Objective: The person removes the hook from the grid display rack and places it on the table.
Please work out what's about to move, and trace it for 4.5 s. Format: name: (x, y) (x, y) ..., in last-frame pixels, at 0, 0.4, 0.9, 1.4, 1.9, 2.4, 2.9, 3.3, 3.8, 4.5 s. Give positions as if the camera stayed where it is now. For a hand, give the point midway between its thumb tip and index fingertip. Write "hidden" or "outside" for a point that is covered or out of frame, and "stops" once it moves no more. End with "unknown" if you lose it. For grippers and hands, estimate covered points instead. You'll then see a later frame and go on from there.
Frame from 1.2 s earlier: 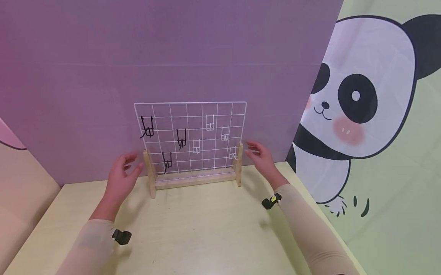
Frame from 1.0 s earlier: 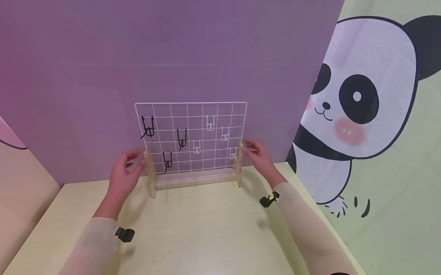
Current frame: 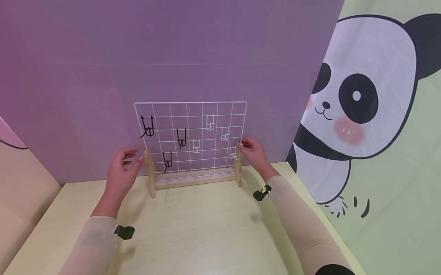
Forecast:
black metal hook: (148, 129) (148, 129) (148, 129) (148, 129) (148, 128) (146, 126) (147, 120) (142, 124) (136, 135) (135, 149)
left hand: (136, 153) (135, 151) (138, 142) (141, 137) (139, 135) (137, 130) (136, 124) (132, 127) (128, 137) (128, 151)

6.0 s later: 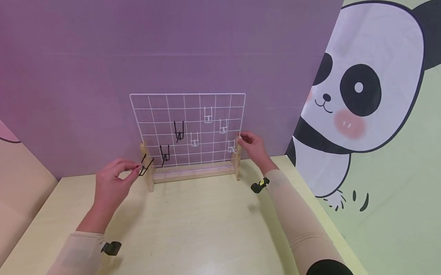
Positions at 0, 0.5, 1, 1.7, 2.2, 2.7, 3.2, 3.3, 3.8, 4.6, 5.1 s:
black metal hook: (145, 167) (152, 173) (157, 174) (162, 179) (164, 183) stops
left hand: (136, 166) (142, 169) (148, 173) (155, 181) (157, 185) (160, 184) (159, 186) (159, 187) (161, 192) (162, 195) (162, 196)

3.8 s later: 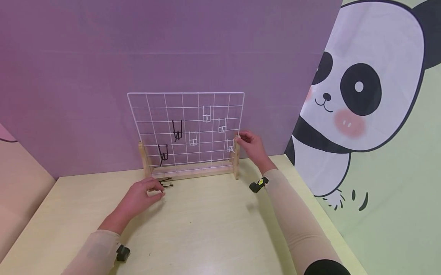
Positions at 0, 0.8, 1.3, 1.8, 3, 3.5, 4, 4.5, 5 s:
left hand: (159, 191) (160, 194) (161, 196) (160, 198) (157, 180) (156, 168) (157, 166) stops

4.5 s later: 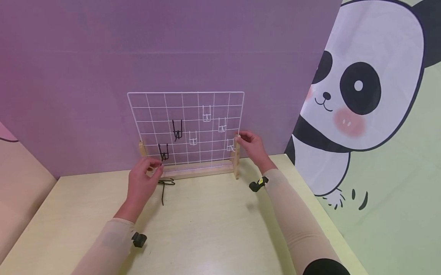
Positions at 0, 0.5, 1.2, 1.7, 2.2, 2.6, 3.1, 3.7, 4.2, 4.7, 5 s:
black metal hook: (164, 154) (165, 154) (164, 150) (164, 150) (168, 154) (172, 156) (174, 159) (178, 163) (181, 167) (184, 172) (186, 174)
left hand: (157, 165) (158, 162) (157, 157) (157, 157) (158, 159) (160, 158) (162, 159) (167, 165) (172, 169) (175, 175) (177, 177)

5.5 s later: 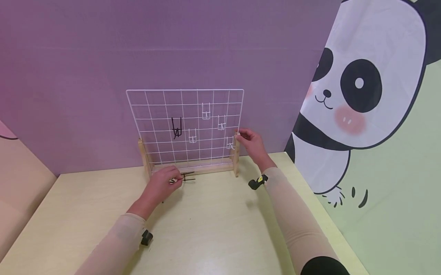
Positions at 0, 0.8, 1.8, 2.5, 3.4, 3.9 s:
left hand: (177, 180) (178, 184) (179, 190) stops

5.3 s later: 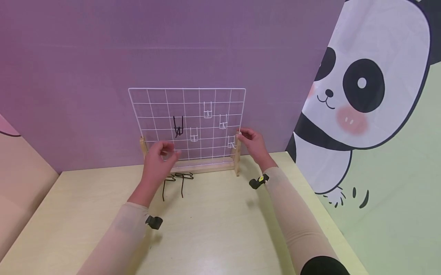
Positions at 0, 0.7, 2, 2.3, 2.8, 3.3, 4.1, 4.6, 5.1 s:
black metal hook: (178, 128) (178, 128) (181, 129) (180, 127) (178, 124) (177, 126) (175, 136) (177, 144) (182, 151)
left hand: (173, 148) (172, 138) (171, 134) (170, 132) (169, 129) (167, 131) (164, 142) (164, 149) (169, 155)

